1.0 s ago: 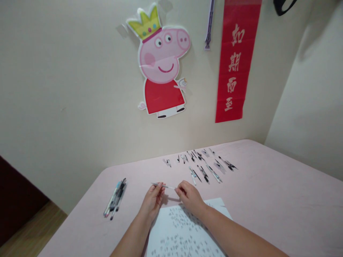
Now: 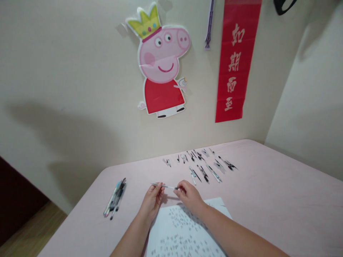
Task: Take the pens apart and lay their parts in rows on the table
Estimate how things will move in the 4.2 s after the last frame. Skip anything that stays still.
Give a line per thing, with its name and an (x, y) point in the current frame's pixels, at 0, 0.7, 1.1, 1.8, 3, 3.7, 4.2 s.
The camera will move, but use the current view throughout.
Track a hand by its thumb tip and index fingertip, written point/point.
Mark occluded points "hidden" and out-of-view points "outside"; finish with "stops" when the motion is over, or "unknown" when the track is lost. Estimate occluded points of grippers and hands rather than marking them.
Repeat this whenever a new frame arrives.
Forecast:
clear pen barrel: (168, 187) (168, 188) (167, 187) (166, 188) (164, 188) (164, 190) (160, 188)
left hand: (161, 185)/(161, 184) (162, 184)/(161, 184) (162, 184)/(161, 184) (168, 186)/(166, 188) stops

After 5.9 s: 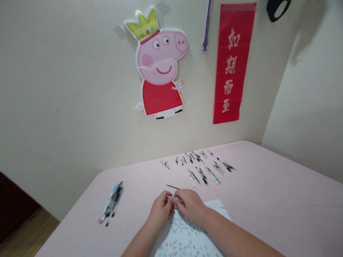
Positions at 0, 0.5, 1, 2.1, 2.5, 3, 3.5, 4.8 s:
black ink refill: (173, 187) (173, 187) (172, 187) (170, 185) (174, 178) (178, 174) (182, 171) hidden
left hand: (174, 197)/(173, 198) (175, 203)/(174, 207) (175, 211)/(175, 213) (175, 212)/(173, 216) (175, 211)/(174, 217) (174, 211)/(174, 217) (175, 211)/(174, 217) (175, 211)/(177, 215)
right hand: (178, 201)/(175, 201) (180, 201)/(180, 200) (180, 195)/(175, 192) (175, 196)/(166, 188) (178, 186)/(174, 178) (182, 182)/(178, 174) (184, 179)/(181, 171) (176, 187)/(172, 179)

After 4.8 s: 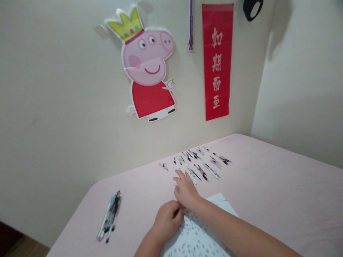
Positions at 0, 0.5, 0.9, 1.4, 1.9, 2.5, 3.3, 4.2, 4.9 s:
left hand: (179, 212)/(182, 217) (180, 212)/(184, 214) (180, 214)/(185, 212) (180, 214)/(185, 213) (156, 192)/(158, 189) (109, 205)/(111, 202) (116, 206)/(113, 211) (115, 208)/(114, 213) (123, 206)/(122, 211)
right hand: (178, 188)/(172, 180) (175, 204)/(168, 202) (174, 204)/(168, 202) (174, 203)/(168, 202) (176, 199)/(171, 192) stops

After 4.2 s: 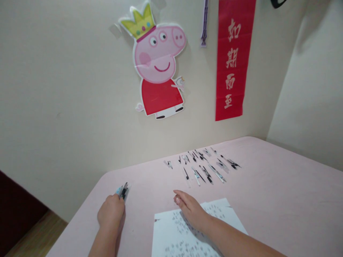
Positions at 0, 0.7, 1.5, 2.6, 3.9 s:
clear pen barrel: hidden (130, 192) (169, 200) (166, 203) (160, 199)
left hand: (120, 197)/(119, 202) (127, 197)/(126, 201) (163, 206)/(164, 206) (172, 202)/(175, 205) (163, 184)/(164, 188)
right hand: (176, 198)/(172, 191) (176, 198)/(173, 191) (179, 197)/(175, 196) (179, 198)/(175, 198) (185, 197)/(182, 198)

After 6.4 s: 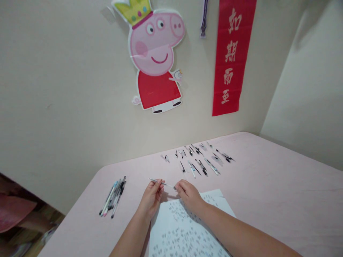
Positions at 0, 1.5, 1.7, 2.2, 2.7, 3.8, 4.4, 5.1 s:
black ink refill: (157, 181) (157, 182) (157, 182) (157, 182) (157, 183) (155, 183) (161, 184) (173, 184)
black pen end cap: (175, 188) (175, 189) (175, 189) (174, 189) (175, 189) (178, 191) (176, 182) (174, 173)
left hand: (161, 180)/(160, 181) (168, 183)/(167, 184) (168, 184)/(168, 183) (169, 183)/(169, 186) (168, 184)/(168, 186) (167, 182)/(165, 184) (168, 184)/(167, 185) (164, 183)/(157, 179)
right hand: (176, 187)/(176, 191) (175, 190)/(176, 193) (176, 190)/(176, 192) (175, 191)/(175, 192) (175, 191)/(175, 193) (181, 192)/(178, 190) (178, 192)/(172, 187) (185, 186)/(180, 188)

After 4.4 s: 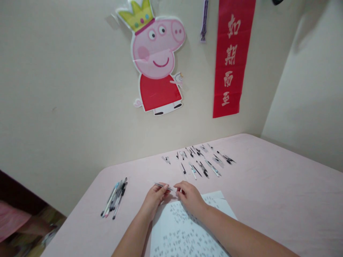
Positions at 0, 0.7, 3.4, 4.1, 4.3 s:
clear pen barrel: (166, 187) (161, 188) (172, 171) (174, 174) (174, 174)
black ink refill: (162, 186) (174, 186) (174, 169) stops
black pen end cap: (177, 184) (175, 175) stops
left hand: (169, 185)/(168, 187) (165, 185)/(159, 181) (176, 173)/(176, 170) (175, 198)/(178, 194) (176, 199)/(179, 197)
right hand: (179, 193)/(173, 188) (186, 188)/(181, 189) (178, 174)/(175, 174) (176, 189)/(173, 192) (177, 194)/(173, 197)

